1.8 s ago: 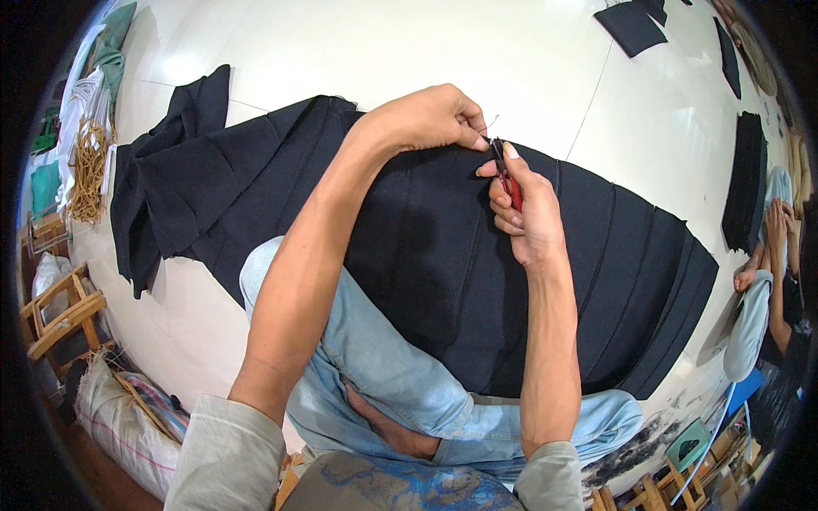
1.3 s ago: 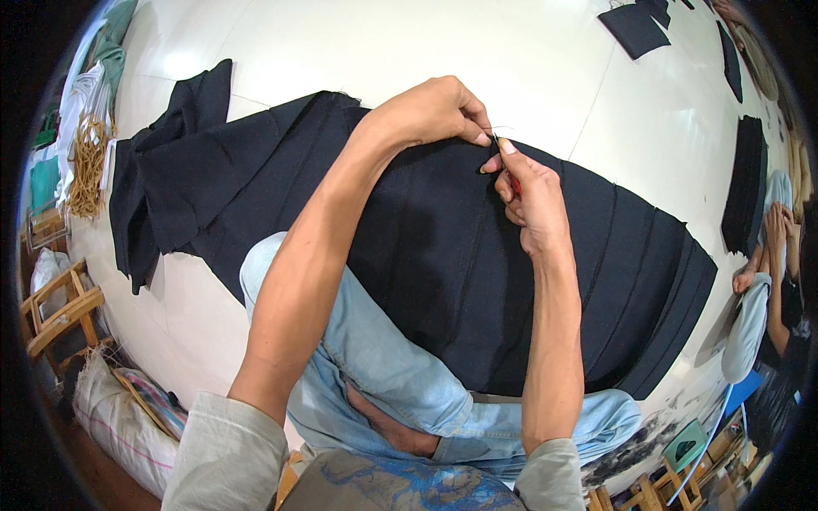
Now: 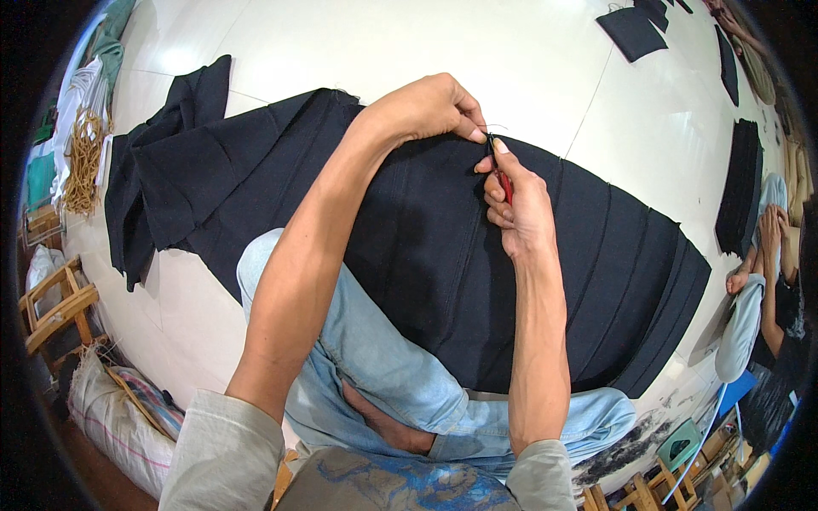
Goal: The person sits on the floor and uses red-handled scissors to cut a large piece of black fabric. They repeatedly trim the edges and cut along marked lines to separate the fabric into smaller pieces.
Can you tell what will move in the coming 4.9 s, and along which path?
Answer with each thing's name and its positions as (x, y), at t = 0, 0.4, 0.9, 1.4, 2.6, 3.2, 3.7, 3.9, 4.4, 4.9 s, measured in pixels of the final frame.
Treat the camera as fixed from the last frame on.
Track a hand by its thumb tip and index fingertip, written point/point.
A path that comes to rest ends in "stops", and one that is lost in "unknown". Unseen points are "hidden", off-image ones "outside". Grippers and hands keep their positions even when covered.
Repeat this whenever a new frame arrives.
large black fabric: (437, 243) (434, 242) (390, 229) (383, 225) (387, 227) stops
red-handled scissors: (500, 169) (527, 186) (494, 174) (452, 129) (419, 131) (427, 137) (432, 135) (457, 127) (456, 135) (444, 137)
long dark thread: (496, 126) (466, 82) (466, 11) stops
left hand: (477, 137)/(478, 131) (468, 61)/(459, 71) (406, 130)/(406, 83) (404, 125)/(410, 117) (407, 120)/(410, 115) (406, 118)/(410, 111) (409, 119)/(413, 107) (406, 118)/(410, 105) (432, 105)/(425, 101) (417, 110)/(410, 109)
right hand: (501, 143)/(481, 170) (542, 163)/(505, 174) (502, 148)/(467, 162) (457, 116)/(426, 135) (414, 114)/(404, 145) (424, 111)/(412, 142) (433, 111)/(419, 140) (467, 100)/(434, 124) (473, 106)/(434, 125) (449, 109)/(423, 135)

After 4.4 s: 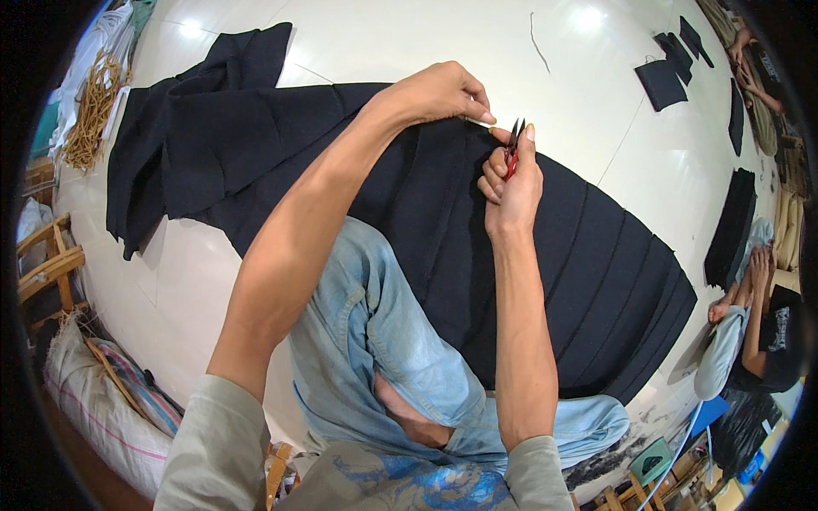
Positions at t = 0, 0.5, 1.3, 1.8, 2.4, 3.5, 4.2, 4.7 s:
large black fabric: (437, 224) (434, 222) (430, 220) (415, 208) (451, 202) (471, 269) (468, 275) (472, 276)
red-handled scissors: (513, 151) (503, 151) (480, 138) (522, 164) hidden (543, 224) (529, 192) (527, 187)
tangled dark thread: hidden hidden (477, 116) (565, 142) stops
left hand: (495, 119)/(482, 113) (476, 120)/(466, 117) (498, 108)/(475, 110) (463, 41)/outside (299, 193)/(276, 154) (503, 184)/(504, 164) (520, 169)/(511, 164) (520, 168)/(511, 163)
right hand: (533, 129)/(493, 138) (513, 127)/(482, 145) (482, 129)/(470, 158) (530, 140)/(508, 152) (539, 272)/(556, 270) (554, 203)/(528, 208) (522, 192)/(531, 203) (523, 188)/(526, 204)

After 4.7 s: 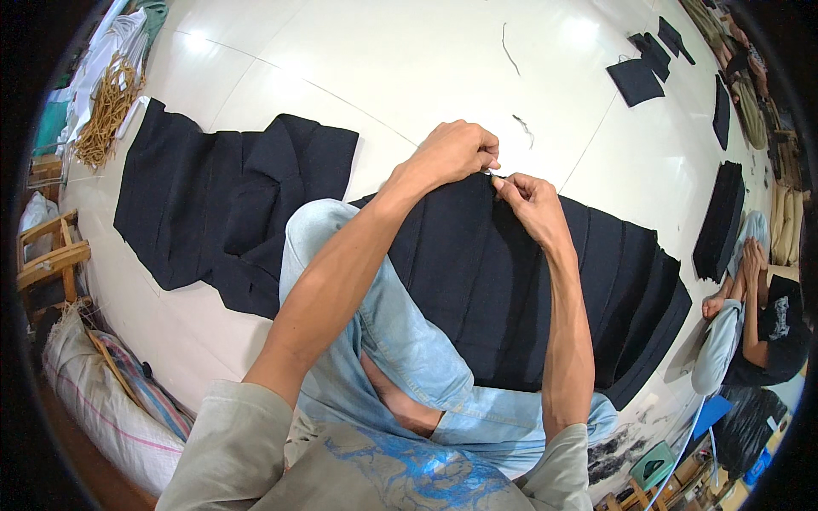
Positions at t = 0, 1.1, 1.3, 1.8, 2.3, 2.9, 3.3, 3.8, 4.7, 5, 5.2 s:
large black fabric: (454, 266) (436, 264) (430, 262) (428, 262) (442, 260) (452, 265) (450, 262) (447, 263) (434, 257) (416, 259) (409, 257)
red-handled scissors: (504, 183) (463, 218) (450, 203) (438, 175) (513, 214) (511, 193) (497, 201) (496, 197) (508, 189) (451, 193) (436, 185)
curved dark thread: hidden hidden hidden (444, 152) (455, 86) (470, 93) stops
left hand: (496, 165)/(488, 161) (441, 164)/(426, 161) (433, 146)/(420, 158) (440, 149)/(428, 149) (479, 144)/(482, 105) (482, 187)/(472, 176) (475, 180)/(470, 179) (476, 181)/(471, 178) (430, 182)/(420, 175) (415, 181)/(414, 178) (412, 173)/(408, 171)
right hand: (499, 182)/(504, 198) (464, 208)/(451, 221) (447, 202)/(446, 218) (433, 173)/(445, 190) (517, 196)/(497, 205) (521, 178)/(495, 193) (498, 179)/(479, 208) (496, 172)/(477, 201) (521, 162)/(490, 176) (459, 169)/(432, 186) (440, 167)/(418, 187)

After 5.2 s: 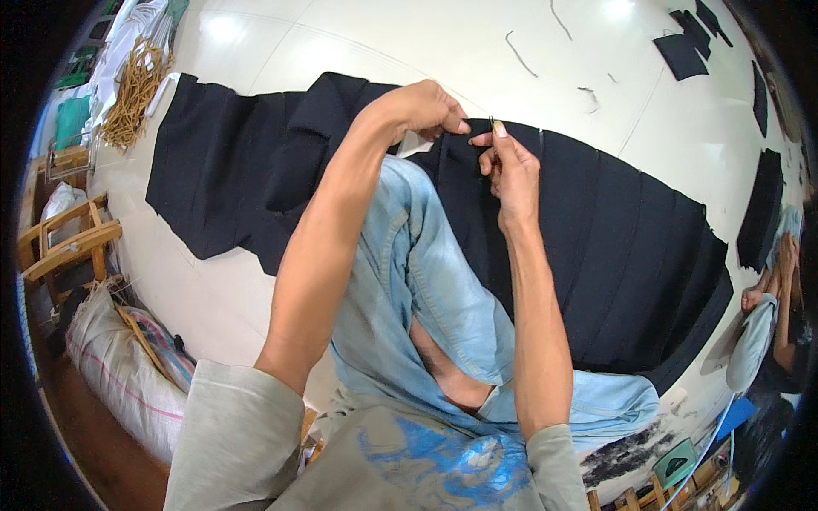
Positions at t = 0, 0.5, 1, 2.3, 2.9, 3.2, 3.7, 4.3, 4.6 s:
large black fabric: (467, 217) (467, 225) (495, 203) (481, 198) (493, 228) (495, 231) (501, 229) (495, 227) (493, 228)
red-handled scissors: (493, 143) hidden hidden hidden (559, 179) (550, 182) (548, 180) (549, 177) (576, 176)
left hand: (467, 132)/(462, 130) (471, 126)/(473, 125) (364, 176)/(368, 143) (239, 165)/(215, 148) (525, 159)/(516, 135) (527, 157)/(516, 143) (527, 148)/(523, 143) (531, 154)/(525, 147) (506, 158)/(496, 142)
right hand: (498, 125)/(474, 146) (518, 116)/(510, 121) (522, 106)/(528, 109) (556, 160)/(548, 168) (571, 155)/(541, 168) (556, 157)/(530, 173) (553, 155)/(527, 172) (546, 151)/(533, 171) (589, 155)/(561, 161)

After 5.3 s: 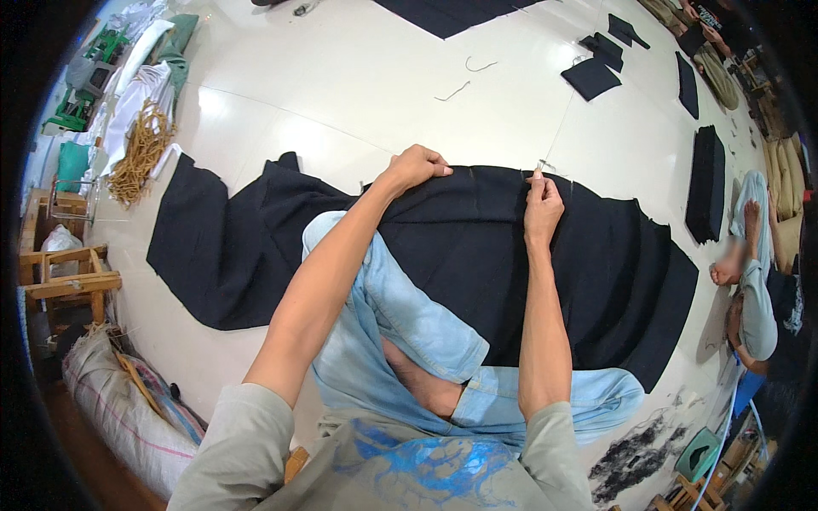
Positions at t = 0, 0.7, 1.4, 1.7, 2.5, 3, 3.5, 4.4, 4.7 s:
large black fabric: (441, 249) (440, 254) (440, 255) (441, 255) (440, 251) (444, 247) (443, 248) (458, 249) (458, 249)
red-handled scissors: (538, 179) (482, 191) (484, 186) (487, 187) (498, 169) (500, 162) (485, 183) (542, 303) (505, 324)
left hand: (450, 175)/(445, 173) (464, 171)/(462, 169) (466, 173)/(463, 168) (467, 177)/(464, 173) (465, 171)/(464, 169) (463, 167)/(463, 168) (461, 166)/(464, 167) (364, 162)/(370, 143) (309, 295)/(305, 270)
right hand: (538, 174)/(530, 184) (479, 172)/(466, 193) (478, 168)/(467, 186) (477, 170)/(475, 189) (495, 152)/(479, 165) (485, 159)/(483, 166) (482, 163)/(468, 187) (531, 286)/(533, 308) (497, 315)/(504, 313)

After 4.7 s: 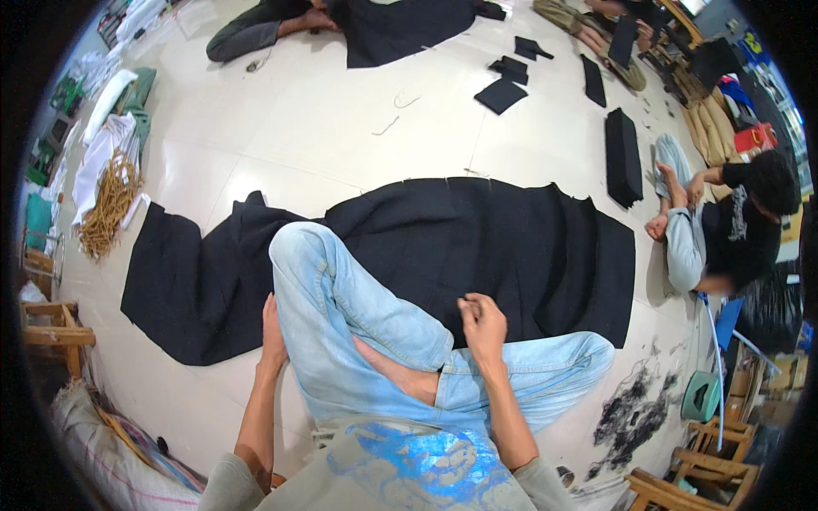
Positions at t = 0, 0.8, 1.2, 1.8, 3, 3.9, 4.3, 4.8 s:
large black fabric: (428, 249) (423, 210) (412, 203) (432, 252) (418, 230) stops
red-handled scissors: (473, 310) (480, 277) (538, 257) (561, 287) (469, 326) (500, 338) (513, 229) (467, 351)
left hand: (292, 313)/(287, 290) (251, 281)/(239, 267) (202, 258)/(212, 267) (219, 174)/(204, 160) (424, 271)/(442, 290) (342, 274)/(350, 249) (400, 205)/(384, 175) (435, 307)/(436, 284)
right hand: (463, 303)/(470, 301) (484, 285)/(487, 275) (539, 258)/(535, 251) (544, 276)/(548, 284) (471, 296)/(467, 305) (486, 329)/(486, 320) (509, 222)/(513, 209) (477, 329)/(455, 333)

